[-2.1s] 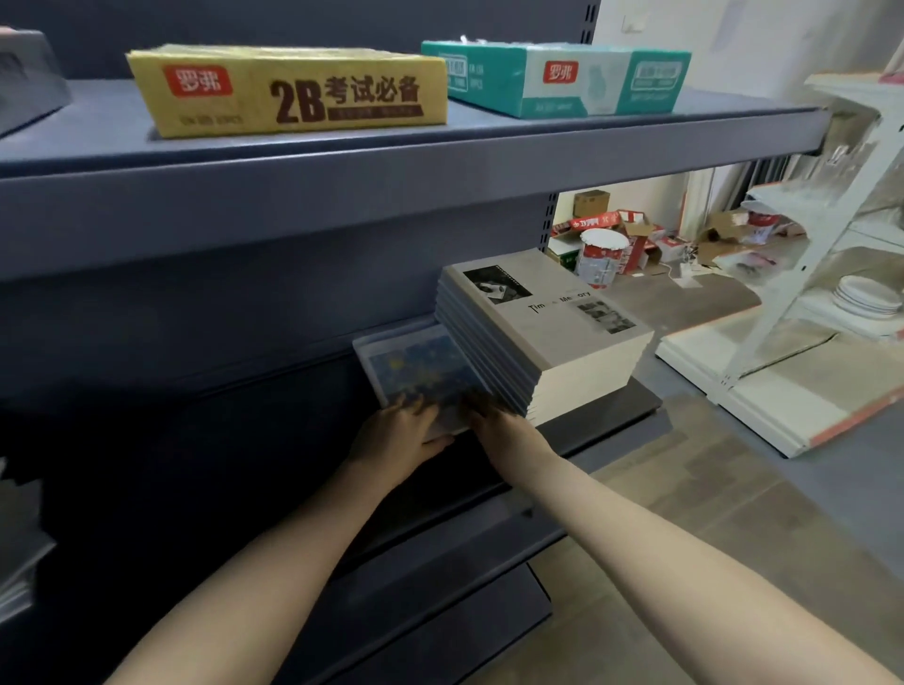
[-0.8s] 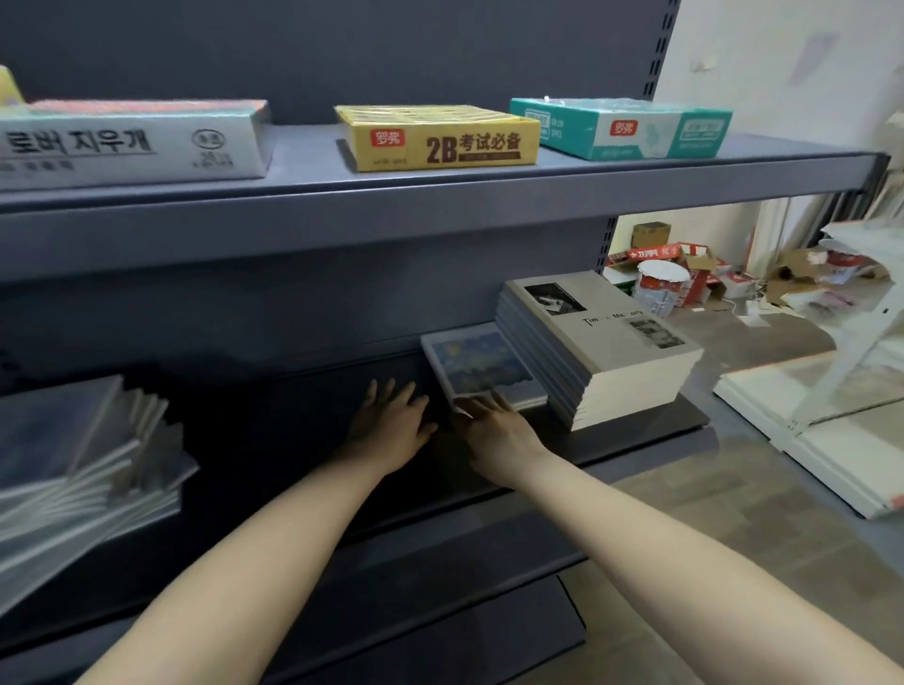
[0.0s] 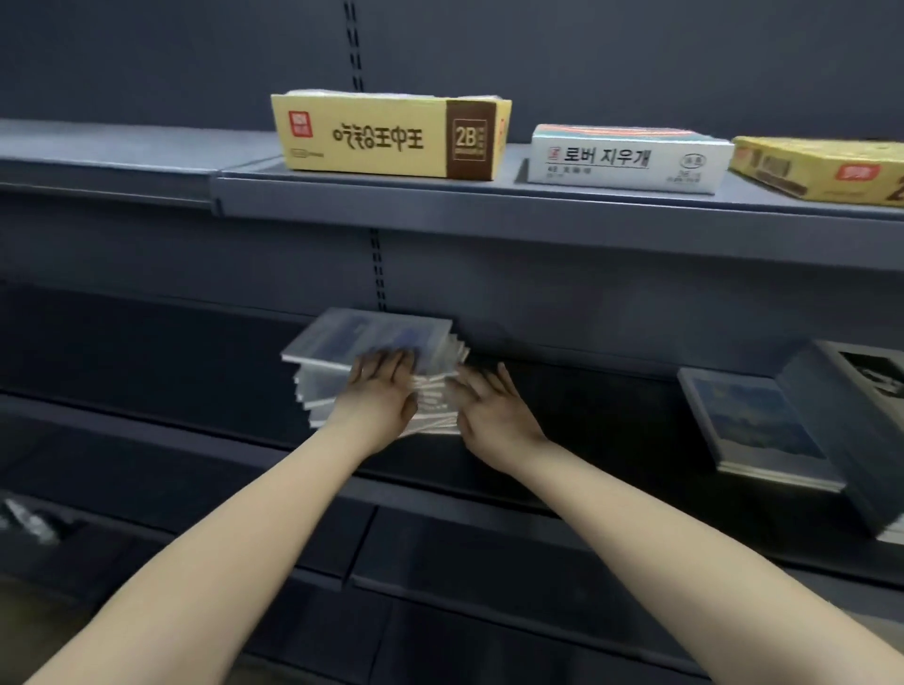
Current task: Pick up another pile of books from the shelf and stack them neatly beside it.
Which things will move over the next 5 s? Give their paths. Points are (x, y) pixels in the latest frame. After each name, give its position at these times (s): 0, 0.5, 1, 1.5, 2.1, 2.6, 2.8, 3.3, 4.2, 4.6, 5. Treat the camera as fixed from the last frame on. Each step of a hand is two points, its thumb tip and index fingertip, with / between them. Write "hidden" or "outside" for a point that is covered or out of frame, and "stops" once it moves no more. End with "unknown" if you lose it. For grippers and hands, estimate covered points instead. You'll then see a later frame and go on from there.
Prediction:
blue plastic-covered notebook: (367, 342) (374, 345) (383, 346) (398, 366) (418, 358) (463, 365) (528, 375) (716, 447) (742, 425) (740, 419) (734, 413)
left hand: (416, 387)/(410, 341) (379, 390)/(355, 342) (367, 403)/(358, 355) (304, 439)/(330, 400) (352, 465)/(373, 411) (409, 445)/(448, 399) (495, 420)/(535, 380) (750, 504)/(748, 453) (774, 493)/(767, 447) (765, 472)/(761, 430) (743, 456)/(753, 421)
right hand: (461, 408)/(446, 368) (384, 386)/(401, 376) (417, 382)/(397, 349) (477, 393)/(443, 375) (463, 401)/(444, 387) (531, 439)/(486, 404) (604, 462)/(556, 421) (818, 549)/(767, 502) (816, 507)/(809, 521) (808, 470)/(806, 457) (803, 468)/(793, 444)

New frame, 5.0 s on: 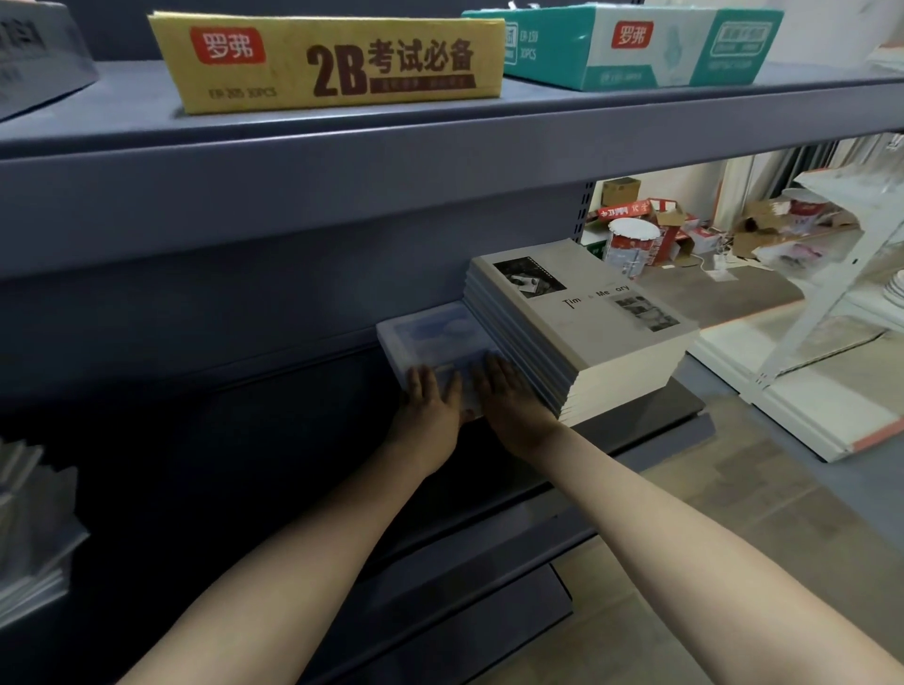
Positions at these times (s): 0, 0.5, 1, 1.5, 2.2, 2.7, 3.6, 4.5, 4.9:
blue plastic-covered notebook: outside outside outside outside outside (11, 465) (59, 450) (442, 386) (471, 384)
left hand: (450, 405)/(449, 364) (453, 409)/(453, 365) (463, 410)/(462, 366) (352, 430)/(314, 367) outside outside outside (417, 466)/(423, 423) (489, 460)/(462, 422)
right hand: (494, 395)/(487, 369) (490, 396)/(481, 352) (482, 400)/(473, 357) (394, 440)/(376, 369) outside outside outside (497, 486)/(482, 487) (544, 499)/(529, 477)

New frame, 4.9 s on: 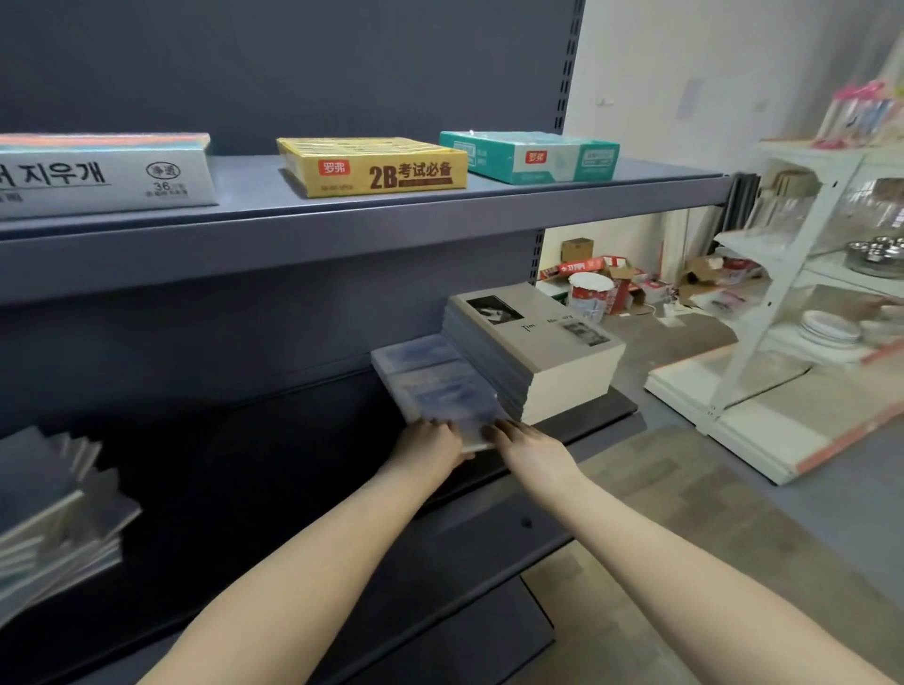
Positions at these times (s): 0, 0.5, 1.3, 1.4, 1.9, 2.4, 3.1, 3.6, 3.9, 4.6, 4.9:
blue plastic-covered notebook: (451, 401) (443, 379) (427, 367) stops
blue plastic-covered notebook: (25, 477) (25, 477) (25, 477) (25, 477) (25, 477) (25, 477) (29, 484) (10, 491) (4, 489) (13, 502) (13, 493)
left hand: (467, 445)/(445, 419) (476, 469)/(436, 438) (452, 432)/(420, 414) (445, 396)/(430, 385) (387, 438)/(365, 395) (159, 493)/(125, 435) outside outside outside outside outside
right hand: (511, 472)/(499, 458) (493, 436)/(490, 423) (477, 406)/(477, 410) (478, 394)/(475, 397) (431, 433)/(415, 390) (249, 491)/(198, 448) outside outside outside outside outside

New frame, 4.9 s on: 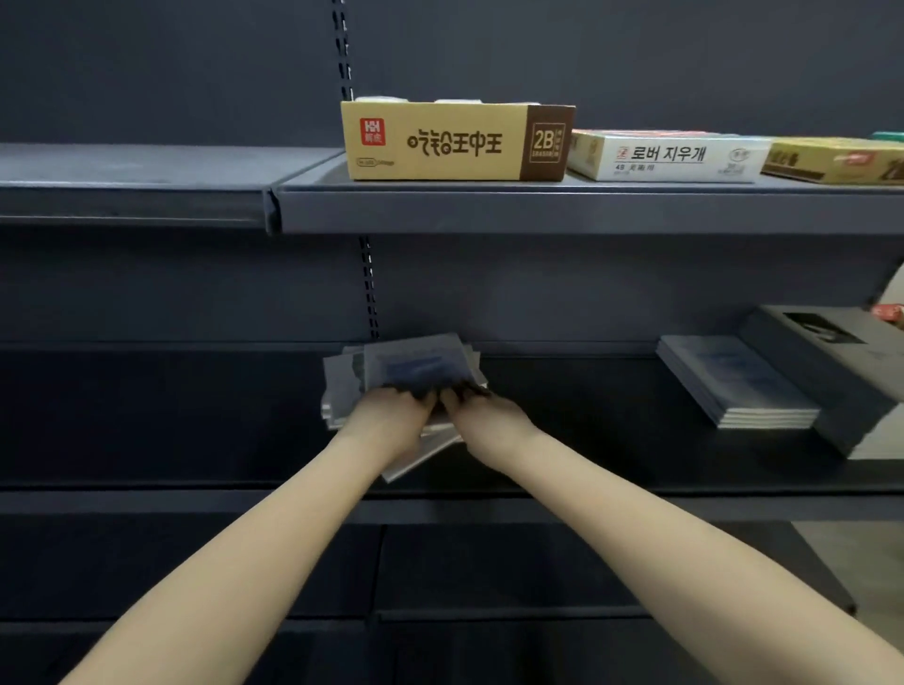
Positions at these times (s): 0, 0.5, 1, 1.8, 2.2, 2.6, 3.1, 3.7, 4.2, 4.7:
blue plastic-covered notebook: (420, 371) (515, 353) (694, 366) (733, 387) (728, 372) (725, 363) (736, 360) (745, 362) stops
starry-sky cover notebook: (343, 384) (343, 384) (343, 384) (343, 384) (343, 384) (343, 384) (343, 384) (343, 384) (343, 384) (411, 369)
left hand: (419, 413)/(432, 392) (515, 395)/(532, 353) (691, 397)/(720, 360) (756, 417)/(747, 396) (774, 424)/(747, 376) (772, 423)/(744, 366) (785, 422)/(743, 363) (647, 410)/(580, 349) (441, 424)/(403, 360) (352, 474)/(359, 429)
right hand: (459, 415)/(443, 389) (588, 441)/(558, 392) (755, 429)/(741, 404) (794, 451)/(784, 443) (784, 413)/(776, 380) (755, 407)/(753, 365) (770, 408)/(752, 365) (628, 390)/(608, 356) (468, 411)/(449, 376) (410, 407)/(405, 386)

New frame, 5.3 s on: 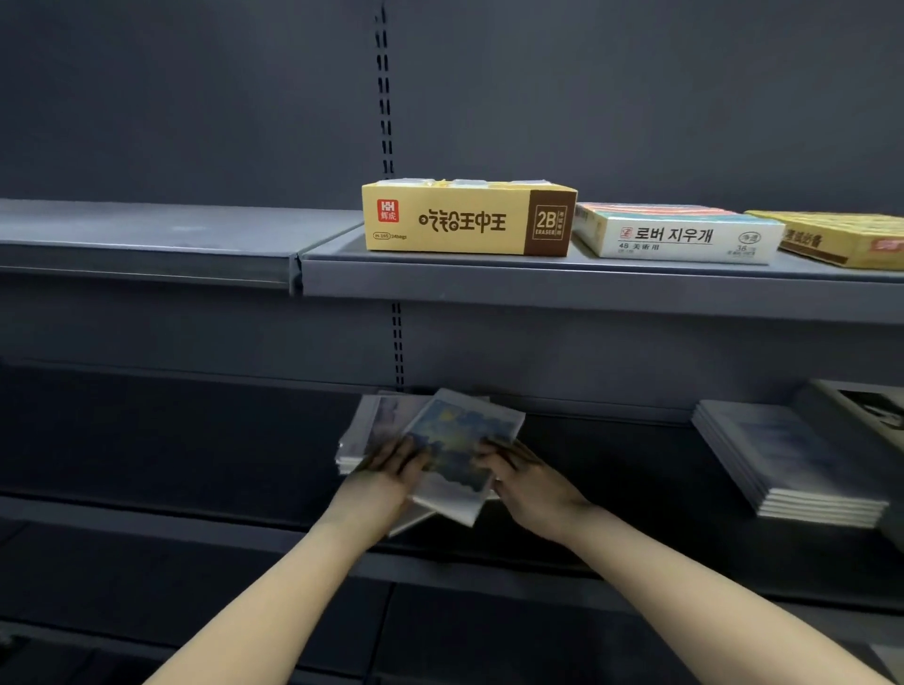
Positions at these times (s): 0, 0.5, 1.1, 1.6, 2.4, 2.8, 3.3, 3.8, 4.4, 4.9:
starry-sky cover notebook: (455, 451) (489, 436) (687, 431) (786, 475) (759, 444) (753, 439) (753, 438) (760, 442) (774, 440) (774, 440)
left hand: (392, 479)/(426, 431) (460, 520)/(477, 475) (701, 481)/(743, 443) (786, 526)/(770, 534) (824, 511)/(812, 454) (812, 535)/(787, 477) (839, 505)/(817, 446) (786, 511)/(775, 439) (566, 454)/(548, 394) (388, 480)/(375, 421)
right hand: (490, 475)/(470, 446) (541, 472)/(525, 429) (774, 498)/(753, 485) (890, 547)/(875, 544) (826, 534)/(841, 507) (833, 496)/(835, 506) (827, 479)/(835, 446) (853, 503)/(815, 447) (622, 448)/(592, 402) (437, 462)/(432, 416)

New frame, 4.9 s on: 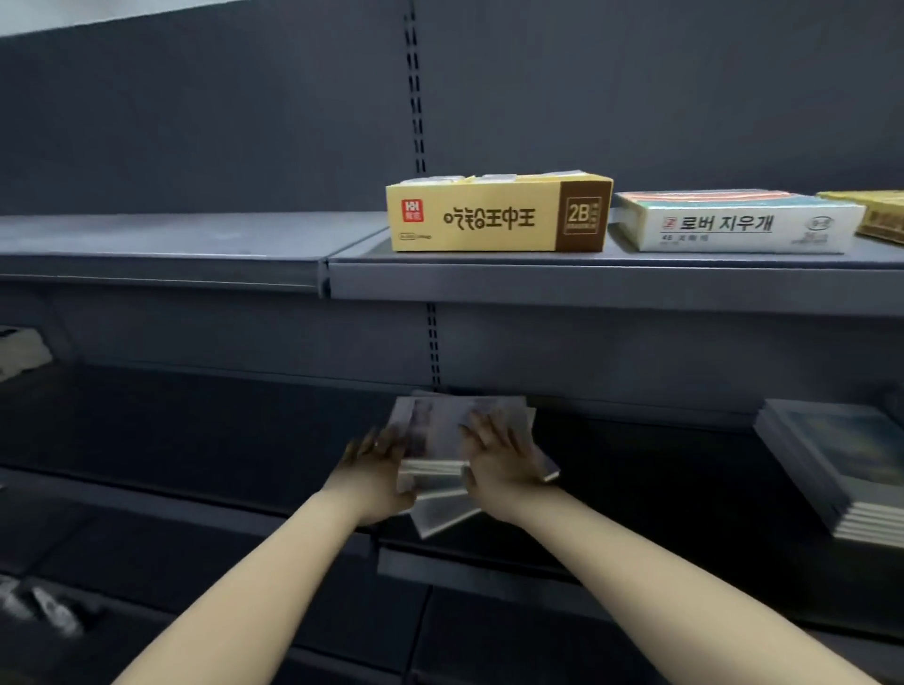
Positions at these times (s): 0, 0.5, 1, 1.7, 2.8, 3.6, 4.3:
purple-patterned notebook: (455, 428) (472, 428) (467, 434) (495, 435) (685, 503) (711, 490) (701, 469)
left hand: (420, 481)/(408, 421) (420, 476)/(411, 431) (419, 486)/(438, 440) (502, 485)/(495, 456) (770, 598)/(734, 537) (795, 560)/(770, 501) (765, 523)/(755, 483)
right hand: (469, 464)/(464, 417) (439, 456)/(457, 435) (471, 456)/(468, 446) (519, 504)/(510, 487) (805, 599)/(773, 562) (795, 554)/(788, 532) (780, 520)/(775, 507)

